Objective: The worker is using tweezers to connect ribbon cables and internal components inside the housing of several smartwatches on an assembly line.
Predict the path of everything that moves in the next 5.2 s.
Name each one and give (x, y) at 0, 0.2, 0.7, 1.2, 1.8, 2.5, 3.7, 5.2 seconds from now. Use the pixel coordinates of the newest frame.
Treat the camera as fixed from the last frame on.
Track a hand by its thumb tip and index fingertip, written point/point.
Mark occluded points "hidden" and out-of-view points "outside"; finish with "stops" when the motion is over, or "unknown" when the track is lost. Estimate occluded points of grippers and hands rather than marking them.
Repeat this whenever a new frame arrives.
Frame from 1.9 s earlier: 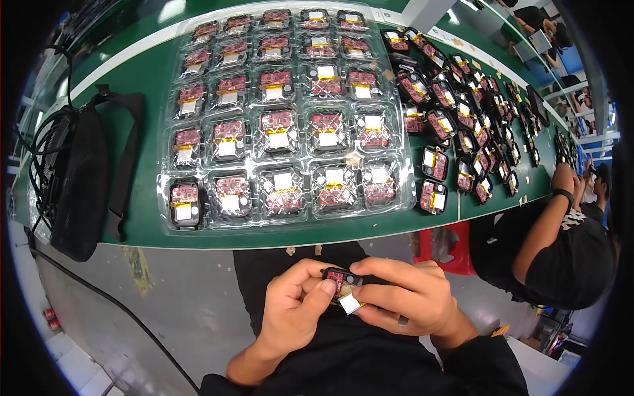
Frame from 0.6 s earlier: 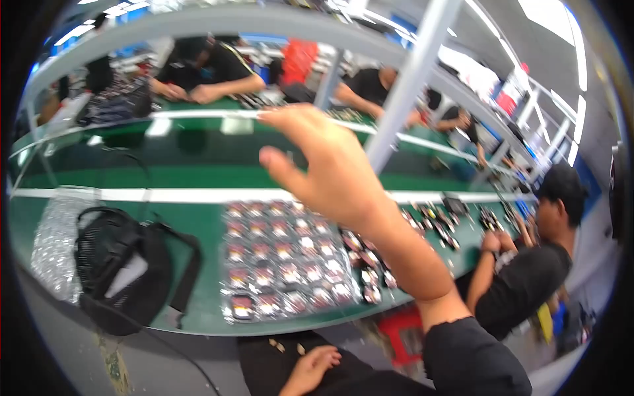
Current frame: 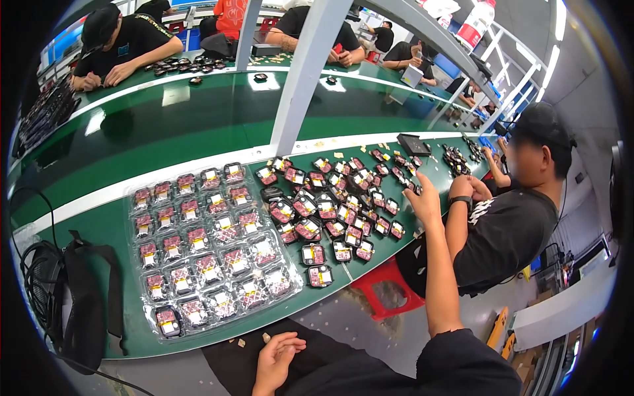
open black smartwatch housing with red board: (408, 184) (406, 187) (403, 185) (402, 180) (388, 179) (262, 349) (264, 356) (267, 358)
left hand: (294, 346)/(297, 334) (299, 345)/(301, 333) (297, 343)/(297, 332) (299, 343)/(298, 333) (303, 346)/(304, 336) (249, 355)/(259, 332) (262, 358)/(263, 337) (268, 361)/(268, 340)
right hand: (409, 190)/(417, 173) (401, 193)/(410, 176) (399, 191)/(404, 176) (391, 180)/(399, 169) (400, 181)/(395, 176) outside outside (334, 348)/(300, 353)

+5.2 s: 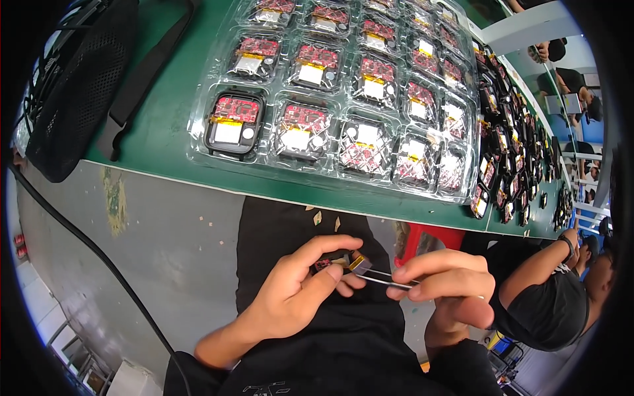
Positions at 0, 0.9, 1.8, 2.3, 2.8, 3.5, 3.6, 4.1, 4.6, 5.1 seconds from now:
open black smartwatch housing with red board: (337, 263) (328, 264) (328, 269) (329, 274) (325, 272) (321, 257) (321, 258) (325, 252) (326, 256) (333, 259)
metal tweezers: (386, 280) (379, 273) (388, 272) (389, 276) (391, 264) (387, 274) (392, 283) (392, 264) hidden hidden
left hand: (337, 268)/(355, 239) (332, 274)/(348, 239) (326, 280)/(347, 252) (327, 283)/(349, 256) (330, 285)/(350, 253) (328, 262)/(334, 231) (326, 260)/(330, 231) (324, 260)/(331, 226) (325, 264)/(335, 229) (323, 269)/(337, 233)
right hand: (493, 328)/(408, 293) (370, 292)/(371, 273) (374, 284)/(371, 272) (373, 284)/(373, 274) (392, 264)/(383, 269) (352, 270)/(351, 257) (351, 268)/(351, 256) (350, 255)/(353, 243) (343, 257)/(346, 252) (339, 260)/(345, 240)

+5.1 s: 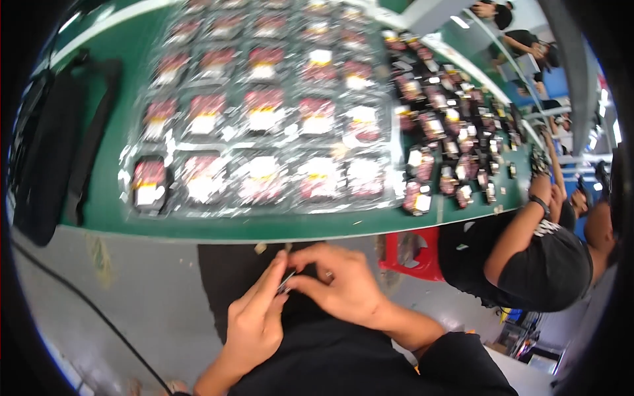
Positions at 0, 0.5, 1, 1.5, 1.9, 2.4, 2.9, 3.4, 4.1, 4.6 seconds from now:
open black smartwatch housing with red board: (286, 281) (323, 304) (474, 113) (485, 143) (482, 142) hidden hidden hidden hidden hidden
open black smartwatch housing with red board: hidden hidden (501, 107) (501, 107) (501, 109) (524, 104) (308, 304) (287, 294) (287, 278) (279, 286)
left hand: (278, 293)/(280, 258) (325, 314)/(323, 263) (320, 308)/(314, 260) (311, 294)/(315, 260) (316, 290)/(320, 260) (323, 303)/(329, 275) (297, 307)/(304, 282) (282, 292)/(283, 286) (287, 276)/(286, 265) (277, 283)/(278, 264)
right hand: (291, 282)/(291, 262) (338, 305)/(341, 289) (478, 119)/(483, 107) (490, 144)/(492, 144) (498, 118)/(500, 111) (498, 117)/(506, 103) (312, 319)/(297, 286) (297, 311)/(285, 276) (310, 305)/(294, 298) (358, 334)/(327, 303)

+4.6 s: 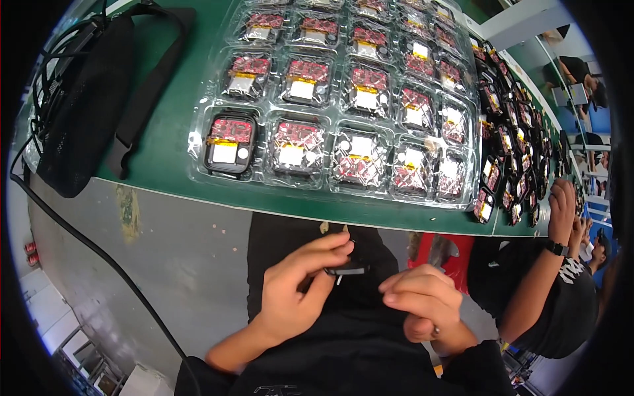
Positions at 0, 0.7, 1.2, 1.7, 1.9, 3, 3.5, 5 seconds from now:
open black smartwatch housing with red board: (346, 271) (345, 312) (352, 312) (353, 295) (353, 290) (327, 260) (327, 264) (315, 253)
metal tweezers: hidden (423, 325) (422, 314) (395, 293) (393, 292) (382, 269) (384, 262) hidden
left hand: (331, 267)/(338, 248) (332, 320)/(316, 313) (337, 318)/(322, 312) (336, 287)/(331, 281) (334, 284)/(333, 270) (326, 265)/(322, 241) (325, 267)/(323, 244) (318, 257)/(309, 237)
right hand: (412, 329)/(384, 294) (402, 329)/(375, 291) (407, 323)/(377, 285) (406, 335)/(378, 281) (397, 335)/(377, 280) (376, 289)/(382, 269) (377, 267)/(378, 261) (383, 235)/(386, 221)

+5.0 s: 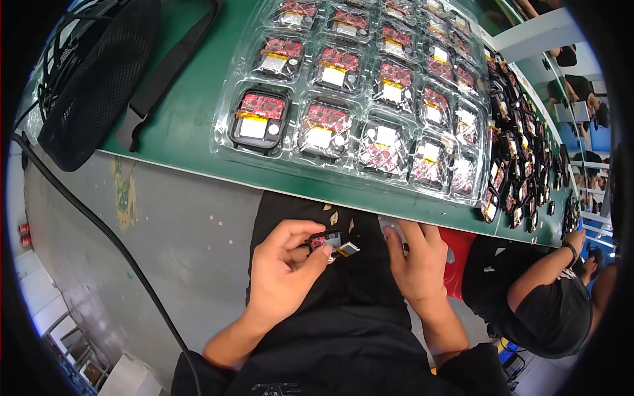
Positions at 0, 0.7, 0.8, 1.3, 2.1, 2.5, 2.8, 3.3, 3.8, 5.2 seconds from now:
open black smartwatch housing with red board: (325, 244) (325, 238) (325, 238) (326, 238) (337, 247) (383, 275) (530, 183) (547, 205) (539, 198) (539, 198)
left hand: (327, 248)/(320, 228) (326, 243)/(317, 231) (325, 243)/(317, 230) (328, 248)/(322, 234) (336, 256)/(335, 244) (377, 290)/(373, 249) (378, 286)/(378, 246) (364, 270)/(370, 245) (363, 268)/(371, 246) (370, 266)/(375, 246)
right hand: (391, 231)/(395, 217) (344, 249)/(348, 240) (343, 248)/(347, 239) (341, 241)/(344, 238) (349, 247)/(355, 237) (405, 279)/(414, 266) (535, 194)/(538, 197) (549, 207)/(555, 205) (552, 194)/(556, 188) (550, 159)/(556, 153)

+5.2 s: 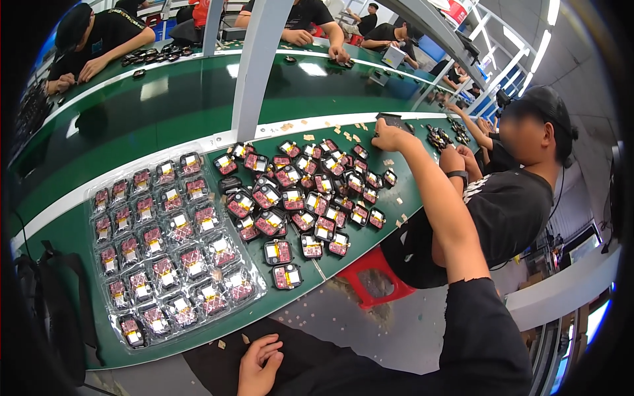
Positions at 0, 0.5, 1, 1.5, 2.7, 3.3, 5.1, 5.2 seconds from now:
open black smartwatch housing with red board: hidden hidden (406, 130) (354, 125) (293, 136) (241, 364) hidden hidden
left hand: (280, 353)/(276, 337) (281, 353)/(277, 339) (283, 352)/(278, 338) (283, 351)/(279, 338) (284, 355)/(279, 340) (245, 381)/(225, 354) (284, 353)/(280, 337) (278, 352)/(276, 340)
right hand: (375, 141)/(379, 128) (394, 129)/(399, 124) (392, 141)/(400, 131) (348, 131)/(356, 119) (292, 159)/(282, 126) (259, 378)/(219, 351) unknown

